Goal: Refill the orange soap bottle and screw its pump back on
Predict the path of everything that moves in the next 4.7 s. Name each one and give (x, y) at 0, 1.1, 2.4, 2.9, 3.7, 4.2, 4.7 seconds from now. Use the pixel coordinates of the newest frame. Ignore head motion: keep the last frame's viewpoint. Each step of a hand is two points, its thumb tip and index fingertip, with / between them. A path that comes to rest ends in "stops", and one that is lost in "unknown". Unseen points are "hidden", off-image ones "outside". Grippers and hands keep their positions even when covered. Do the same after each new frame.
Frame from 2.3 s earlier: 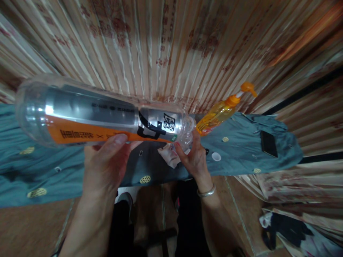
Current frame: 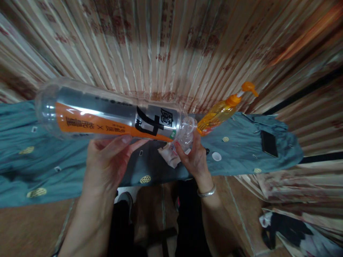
large clear plastic bottle with orange and silver label: (114, 114) (107, 112) (105, 111) stops
left hand: (135, 137)/(119, 132) (138, 133)/(122, 130) (137, 133)/(119, 147) (137, 133)/(119, 117) (137, 134)/(119, 134) (138, 133)/(121, 124) (140, 134)/(118, 109)

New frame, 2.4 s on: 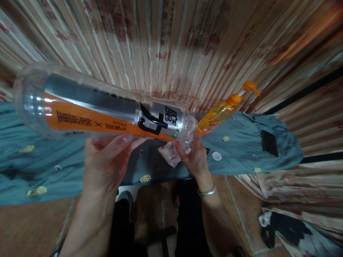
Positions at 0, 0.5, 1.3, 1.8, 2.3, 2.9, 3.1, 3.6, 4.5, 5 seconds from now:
left hand: (138, 132)/(120, 146) (138, 132)/(119, 115) (138, 133)/(120, 133) (139, 132)/(121, 122) (141, 132)/(119, 107) (139, 131)/(121, 128) (139, 131)/(119, 110) (141, 131)/(122, 126) (141, 129)/(124, 114) (142, 130)/(124, 116)

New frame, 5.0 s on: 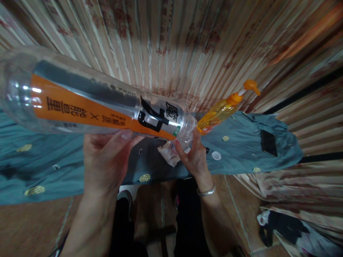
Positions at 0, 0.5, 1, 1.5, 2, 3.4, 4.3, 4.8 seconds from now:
left hand: (142, 129)/(123, 113) (141, 128)/(124, 119) (140, 128)/(126, 128) (141, 127)/(118, 111) (142, 126)/(117, 106) (147, 133)/(126, 115) (151, 132)/(128, 114) (153, 131)/(134, 119)

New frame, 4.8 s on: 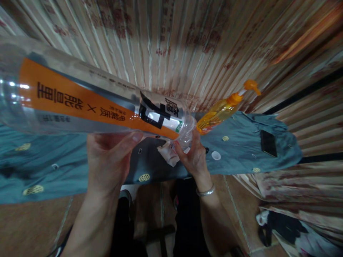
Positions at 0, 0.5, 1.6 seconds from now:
large clear plastic bottle with orange and silver label: (98, 99) (102, 100) (120, 99)
left hand: (152, 131)/(133, 118) (152, 130)/(135, 124) (150, 123)/(130, 116)

